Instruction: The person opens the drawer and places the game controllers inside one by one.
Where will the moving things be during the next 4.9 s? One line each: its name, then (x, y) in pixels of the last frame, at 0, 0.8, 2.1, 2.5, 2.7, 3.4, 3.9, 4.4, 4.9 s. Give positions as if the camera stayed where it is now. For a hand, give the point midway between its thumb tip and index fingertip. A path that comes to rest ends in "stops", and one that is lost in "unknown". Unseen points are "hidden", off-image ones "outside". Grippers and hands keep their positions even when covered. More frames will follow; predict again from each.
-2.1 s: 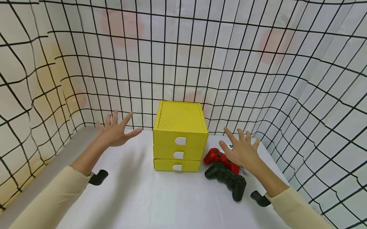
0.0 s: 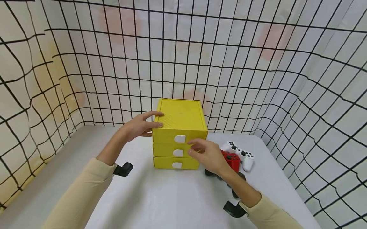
yellow drawer with white handle: (180, 137) (179, 137) (179, 149) (179, 155) stops
black game controller: (224, 177) (224, 177) (224, 177) (224, 177) (224, 177) (224, 177) (224, 177) (224, 177) (215, 177)
right hand: (190, 147) (185, 137) (187, 158) (188, 167) (187, 166) (219, 151) (232, 166) (232, 174) (230, 174)

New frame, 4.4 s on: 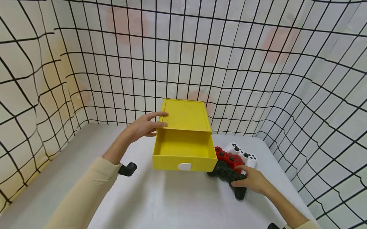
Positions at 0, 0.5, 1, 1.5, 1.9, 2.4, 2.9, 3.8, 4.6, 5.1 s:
black game controller: (229, 176) (228, 175) (228, 175) (234, 164) (241, 143) (241, 126) (218, 126) (190, 137) (187, 143) (189, 144)
right hand: (235, 175) (233, 175) (236, 176) (241, 166) (248, 147) (247, 129) (226, 129) (196, 138) (191, 145) (192, 145)

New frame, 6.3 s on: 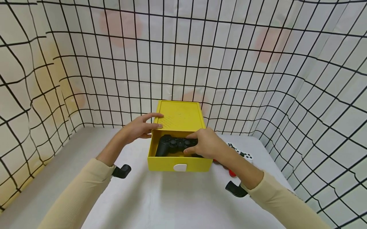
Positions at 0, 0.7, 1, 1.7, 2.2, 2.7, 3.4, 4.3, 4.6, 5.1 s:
yellow drawer with white handle: (180, 156) (180, 156) (179, 157) (179, 151) (179, 150) (180, 145) (179, 141) (179, 137) stops
right hand: (187, 145) (195, 148) (198, 148) (199, 141) (199, 140) (199, 137) (198, 134) (201, 132) stops

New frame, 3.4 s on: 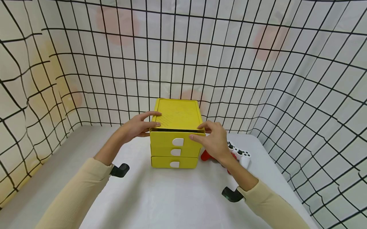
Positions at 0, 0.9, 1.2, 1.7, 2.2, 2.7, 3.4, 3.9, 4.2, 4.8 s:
yellow drawer with white handle: (175, 152) (175, 152) (175, 152) (175, 152) (175, 152) (175, 152) (176, 152) (176, 157) (176, 161) (177, 166)
right hand: (196, 133) (198, 131) (198, 131) (199, 131) (189, 145) (181, 151) (182, 152) (182, 161) (183, 168) (184, 176)

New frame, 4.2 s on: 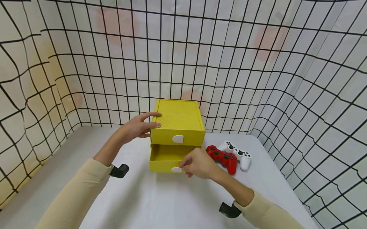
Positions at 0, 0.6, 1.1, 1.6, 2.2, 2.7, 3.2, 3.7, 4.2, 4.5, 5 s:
red game controller: (222, 157) (222, 157) (222, 157) (222, 157) (222, 157) (217, 155) (216, 155) (215, 156) (214, 154) (217, 148) (215, 149)
right hand: (183, 169) (184, 177) (199, 161) (217, 149) (230, 153) (228, 157) (226, 157) (226, 157) (230, 154) (233, 147) (233, 145)

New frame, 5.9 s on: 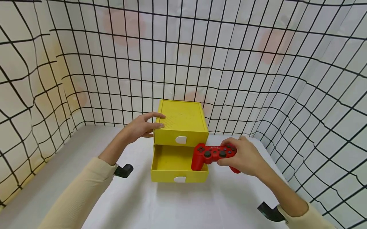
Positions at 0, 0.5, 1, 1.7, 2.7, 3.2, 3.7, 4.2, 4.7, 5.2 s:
red game controller: (216, 155) (199, 154) (188, 154) (181, 157) stops
right hand: (222, 154) (206, 153) (194, 154) (188, 158) (187, 159) (187, 160) (188, 157) (200, 162) stops

